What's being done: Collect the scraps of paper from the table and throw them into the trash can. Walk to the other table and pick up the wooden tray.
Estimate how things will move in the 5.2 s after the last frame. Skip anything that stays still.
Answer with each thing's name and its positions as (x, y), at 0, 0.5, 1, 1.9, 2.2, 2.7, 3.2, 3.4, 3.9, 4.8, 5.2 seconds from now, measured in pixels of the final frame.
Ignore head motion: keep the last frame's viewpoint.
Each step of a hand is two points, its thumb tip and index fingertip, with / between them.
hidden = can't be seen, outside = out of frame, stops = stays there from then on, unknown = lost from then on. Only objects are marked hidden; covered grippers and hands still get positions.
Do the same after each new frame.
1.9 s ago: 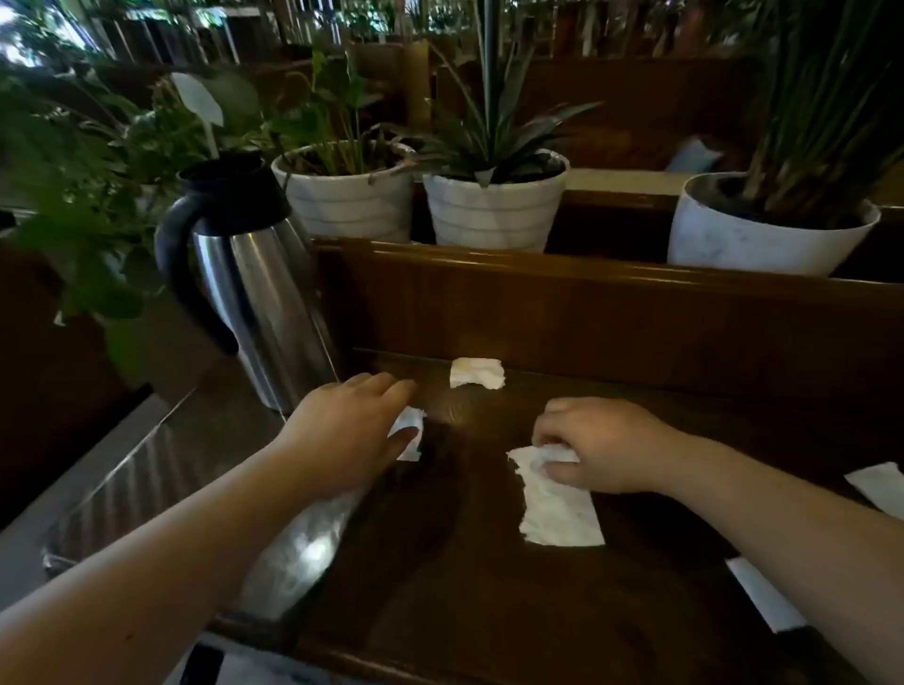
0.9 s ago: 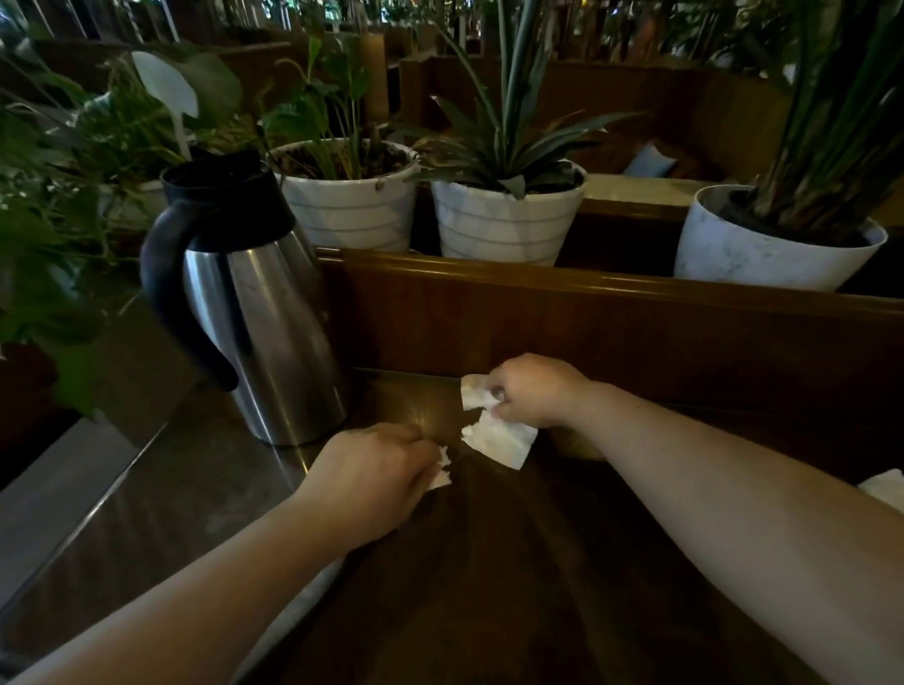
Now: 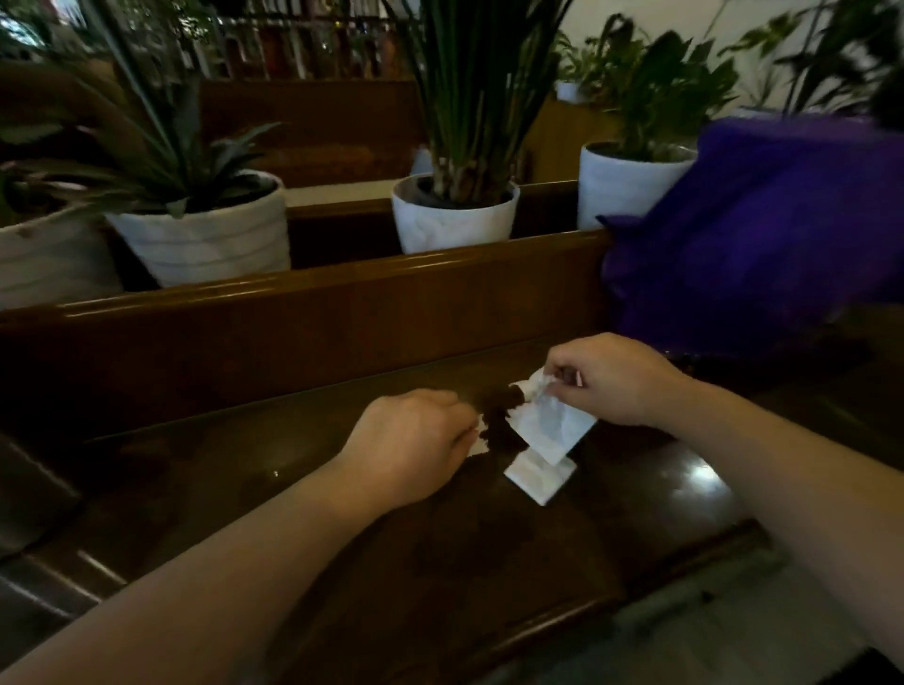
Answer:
large torn white paper scrap: (551, 422) (657, 453) (600, 407) (810, 667) outside outside outside outside outside hidden hidden
folded white paper scrap: (540, 476) (555, 466) (554, 403) (754, 595) outside outside outside outside outside hidden hidden
rectangular white paper scrap: (585, 374) (585, 374) (574, 368) (802, 587) outside outside outside outside hidden hidden hidden
left hand: (484, 422)/(486, 415) (573, 472)/(558, 438) (565, 396)/(549, 390) (765, 604)/(726, 585) outside outside outside outside outside outside unknown
right hand: (544, 385)/(544, 384) (645, 419)/(646, 418) (596, 379)/(581, 362) (837, 623)/(850, 625) outside outside outside outside outside outside unknown

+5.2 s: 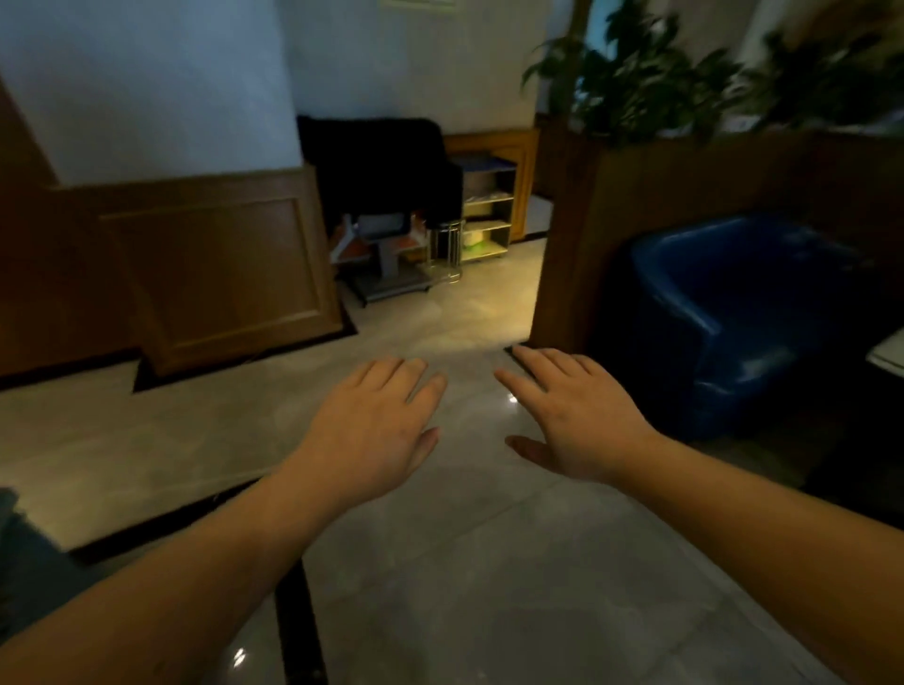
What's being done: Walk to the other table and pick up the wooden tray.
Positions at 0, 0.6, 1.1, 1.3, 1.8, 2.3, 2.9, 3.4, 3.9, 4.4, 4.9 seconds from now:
left hand: (434, 438)/(433, 379) outside outside outside outside outside outside outside outside outside outside
right hand: (502, 438)/(495, 360) outside outside outside outside outside outside outside outside outside outside

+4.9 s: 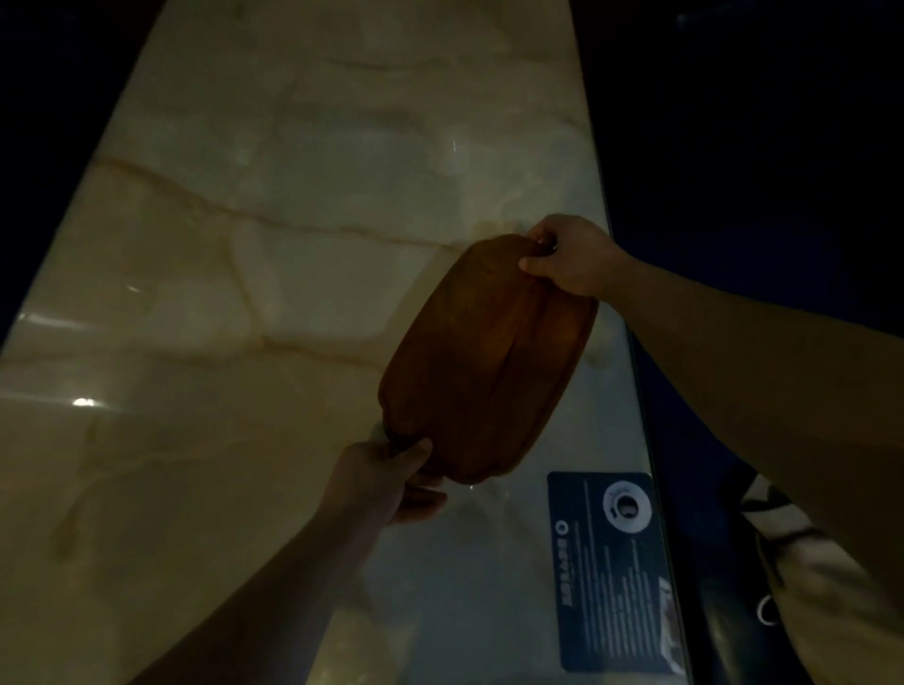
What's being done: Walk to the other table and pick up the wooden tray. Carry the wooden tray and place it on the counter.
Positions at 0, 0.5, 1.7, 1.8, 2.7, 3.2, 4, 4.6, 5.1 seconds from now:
plain brown wooden tray: (487, 359) (493, 353) (413, 410) (375, 417) hidden hidden hidden hidden hidden
left hand: (428, 440)/(429, 454) (438, 434)/(440, 460) (267, 410)/(272, 414) (200, 424)/(228, 432) unknown
right hand: (519, 261)/(528, 242) (519, 259)/(530, 237) (537, 346)/(538, 362) (509, 339)/(503, 355) unknown

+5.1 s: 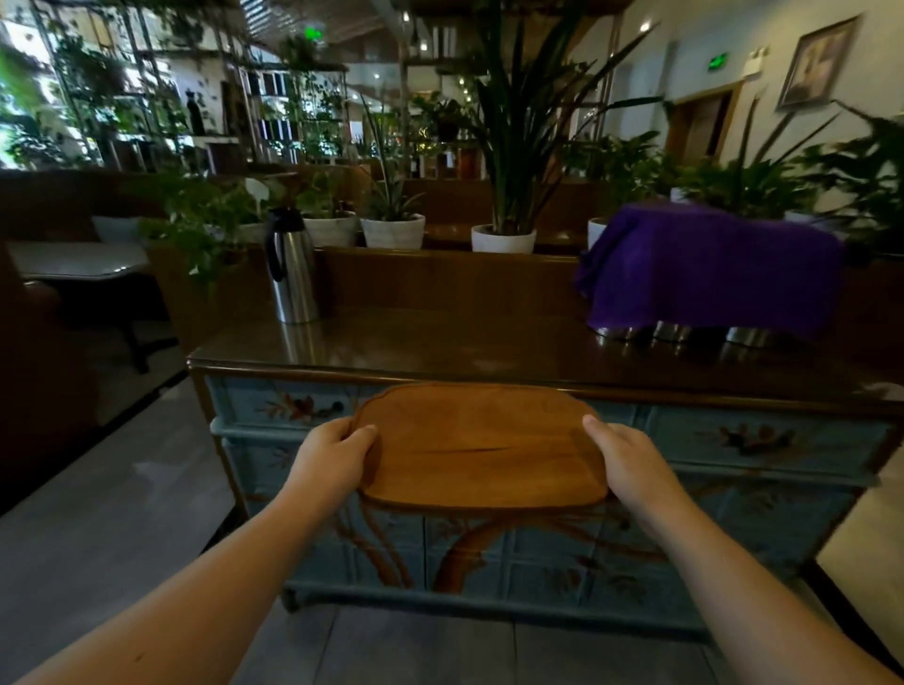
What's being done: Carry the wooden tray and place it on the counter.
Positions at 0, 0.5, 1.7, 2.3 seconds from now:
plain brown wooden tray: (480, 446) (431, 344) (448, 320) (449, 320)
left hand: (374, 419)/(382, 424) (367, 313)/(373, 327) (407, 310)/(404, 316) (409, 310)/(405, 313)
right hand: (579, 404)/(578, 465) (492, 331)/(491, 357) (484, 310)/(494, 321) (485, 315)/(496, 325)

